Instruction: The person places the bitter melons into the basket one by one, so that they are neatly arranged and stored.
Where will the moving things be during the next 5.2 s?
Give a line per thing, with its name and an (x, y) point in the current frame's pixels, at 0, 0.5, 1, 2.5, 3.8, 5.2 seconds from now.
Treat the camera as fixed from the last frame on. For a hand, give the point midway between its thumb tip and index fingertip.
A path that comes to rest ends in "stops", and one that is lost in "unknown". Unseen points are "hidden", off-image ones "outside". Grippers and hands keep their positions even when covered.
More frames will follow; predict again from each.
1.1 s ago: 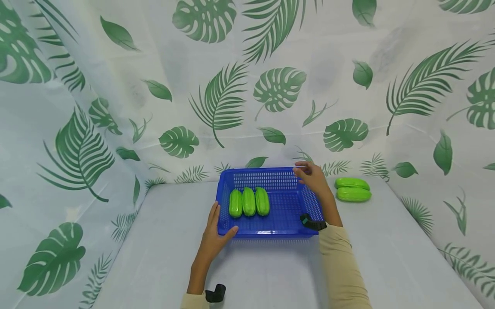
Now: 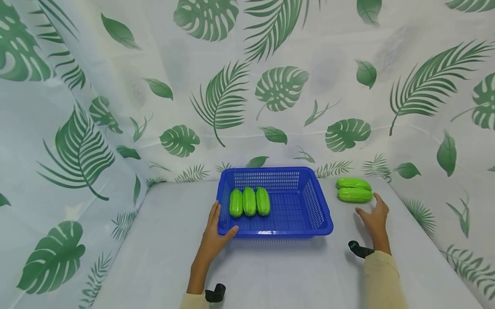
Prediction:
green bitter melon: (355, 195) (355, 196) (352, 196) (363, 195) (371, 196) (308, 175)
right hand: (374, 201) (365, 196) (365, 199) (373, 194) (389, 187) (320, 168)

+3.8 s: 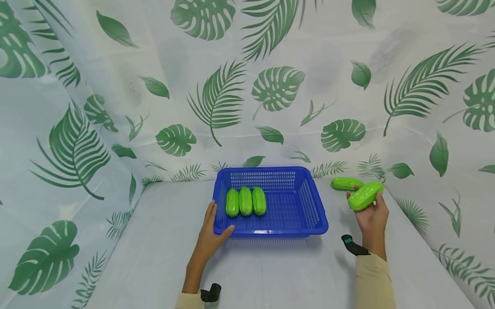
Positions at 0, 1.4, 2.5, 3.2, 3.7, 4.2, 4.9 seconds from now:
green bitter melon: (365, 196) (304, 175) (272, 200) stops
right hand: (383, 187) (315, 168) (282, 193) (282, 193) stops

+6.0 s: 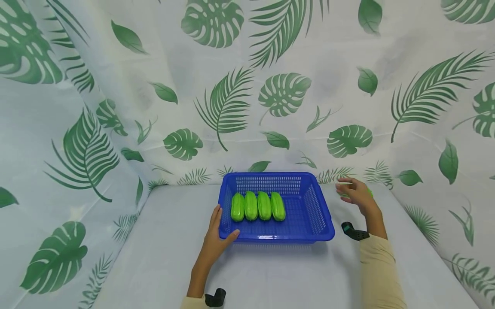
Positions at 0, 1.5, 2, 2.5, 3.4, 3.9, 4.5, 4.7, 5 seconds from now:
green bitter melon: hidden (349, 191) (347, 191) (348, 191) (366, 197) (355, 202) (354, 197) (346, 189) (333, 184)
right hand: (343, 182) (365, 194) (362, 195) (362, 196) (384, 187) (368, 189) (363, 185) (356, 179) (342, 175)

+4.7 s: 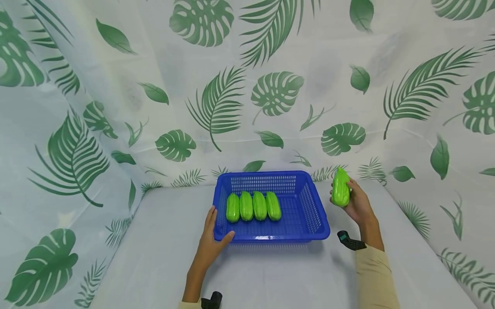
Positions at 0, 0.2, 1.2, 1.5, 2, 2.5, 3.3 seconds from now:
green bitter melon: (340, 187) (328, 183) (292, 193) (287, 200) (286, 204) (286, 205) hidden
right hand: (351, 177) (337, 174) (297, 183) (294, 191) (294, 197) (293, 199) unknown

